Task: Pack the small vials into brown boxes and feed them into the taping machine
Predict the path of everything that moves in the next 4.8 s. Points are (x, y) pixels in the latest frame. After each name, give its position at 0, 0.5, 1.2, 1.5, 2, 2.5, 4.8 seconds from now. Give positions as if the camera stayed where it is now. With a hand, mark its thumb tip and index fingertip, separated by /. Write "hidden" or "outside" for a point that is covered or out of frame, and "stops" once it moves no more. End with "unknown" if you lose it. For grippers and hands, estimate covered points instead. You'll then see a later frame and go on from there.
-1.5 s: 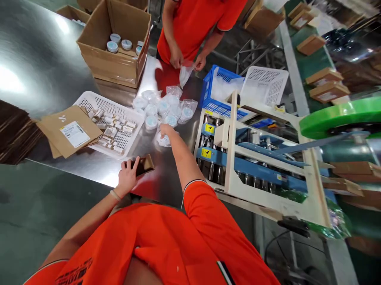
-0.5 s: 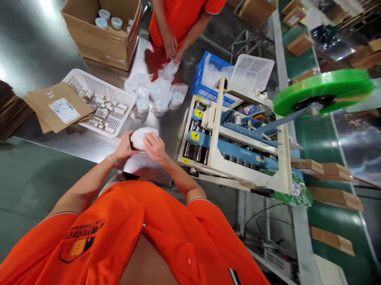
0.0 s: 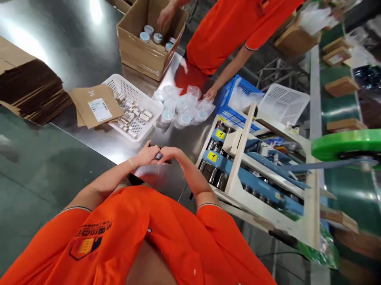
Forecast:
small brown cardboard box: (160, 159) (159, 156) (159, 152) (160, 150) (155, 150) (155, 148) hidden
small white vial with gold cap: hidden hidden (168, 160) (161, 153) hidden hidden hidden
right hand: (157, 157)/(157, 154) (130, 132)/(131, 131) (181, 157)/(182, 151) (164, 157)/(165, 157) (156, 149)/(160, 148) (160, 151)/(160, 152) (180, 165)/(181, 161)

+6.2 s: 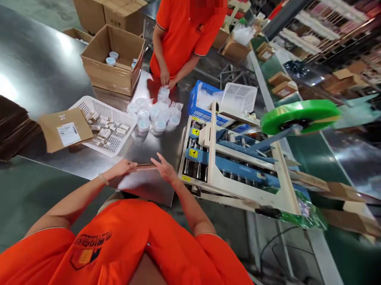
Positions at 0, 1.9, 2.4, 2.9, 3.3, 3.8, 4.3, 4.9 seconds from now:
small brown cardboard box: (143, 167) (154, 163) (139, 163) (137, 163) (135, 164) (146, 160) (145, 160) (152, 161)
bagged white round jars: (143, 125) (143, 125) (143, 125) (145, 123) (144, 156) (143, 162) hidden hidden
small white vial with gold cap: hidden hidden hidden hidden hidden hidden (118, 128) (136, 148)
left hand: (139, 163)/(133, 173) (155, 163)/(149, 148) (132, 171)/(132, 154) unknown
right hand: (157, 167)/(152, 163) (153, 173)/(159, 158) unknown

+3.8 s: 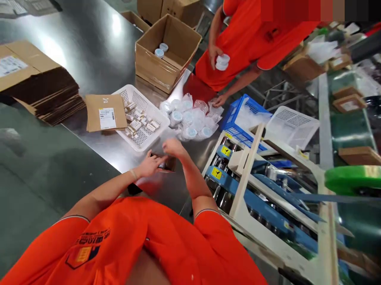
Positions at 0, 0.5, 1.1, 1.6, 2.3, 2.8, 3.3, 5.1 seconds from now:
small brown cardboard box: (167, 164) (165, 163) (172, 167) (172, 169) (165, 166) (184, 157) (232, 159) hidden
small brown cardboard box: (106, 112) (106, 112) (106, 112) (106, 112) (106, 112) (106, 112) (106, 112) (169, 169)
small white vial with gold cap: hidden (150, 124) (161, 149) (171, 171) hidden hidden hidden hidden
left hand: (161, 170)/(167, 162) (165, 174)/(161, 169) (169, 176)/(165, 174) (172, 176)/(171, 170) (164, 168)/(166, 160) (180, 164)/(180, 148) (226, 171)/(232, 157) (174, 164)/(170, 166)
right hand: (160, 149)/(160, 149) (153, 129)/(153, 127) (172, 171)/(172, 172) (171, 170)/(170, 169) (173, 171)/(175, 160) (185, 177)/(188, 174) (184, 180)/(185, 177) (172, 185)/(168, 176)

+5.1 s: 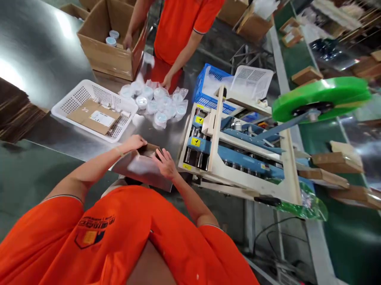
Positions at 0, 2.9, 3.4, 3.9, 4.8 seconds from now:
small brown cardboard box: (149, 150) (150, 148) (146, 150) (140, 147) (150, 150)
bagged white round jars: (160, 120) (151, 152) hidden hidden (151, 152)
small white vial with gold cap: hidden hidden (124, 109) (141, 146) hidden
left hand: (151, 144)/(149, 147) (145, 154)/(147, 145) (147, 154)/(149, 153) (144, 154)/(141, 152) (148, 159)/(149, 158)
right hand: (156, 164)/(150, 157) (138, 129)/(138, 129) (126, 111)/(128, 110) (143, 151)/(145, 149) (159, 155)/(160, 152)

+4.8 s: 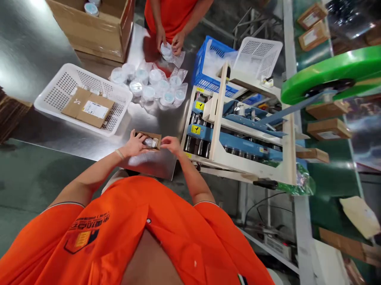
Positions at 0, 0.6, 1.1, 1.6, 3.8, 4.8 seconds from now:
small brown cardboard box: (149, 141) (147, 142) (149, 144) (180, 115) hidden hidden
small brown cardboard box: (88, 108) (88, 108) (88, 108) (88, 108) (156, 141) (142, 139)
left hand: (148, 151)/(149, 150) (143, 145)/(143, 136) (148, 151)/(142, 134) (175, 121)/(174, 106) unknown
right hand: (159, 146)/(160, 143) (152, 148)/(151, 151) (153, 147)/(153, 139) (166, 145)/(169, 143) (148, 155)/(142, 153) (140, 151)/(144, 133)

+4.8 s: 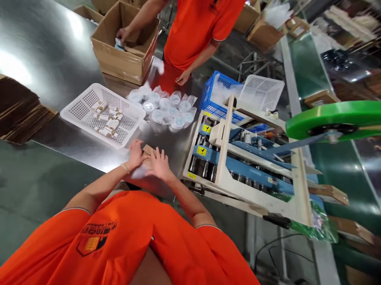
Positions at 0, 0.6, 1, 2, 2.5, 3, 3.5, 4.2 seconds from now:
small brown cardboard box: (148, 153) (146, 153) (146, 155) (146, 152) (140, 153) (149, 153) (142, 151) (149, 153)
bagged white round jars: (177, 123) (177, 123) (169, 131) (143, 155) (144, 155) stops
small white vial with gold cap: hidden hidden hidden hidden hidden (131, 124) (142, 150) hidden
left hand: (152, 150)/(144, 142) (141, 159)/(140, 143) (139, 160)/(141, 145) (147, 161)/(147, 152) (144, 160)/(147, 160) (146, 162)/(148, 160) (145, 160)/(142, 159) (140, 150)/(139, 142)
right hand: (146, 165)/(151, 148) (170, 129)/(169, 133) unknown

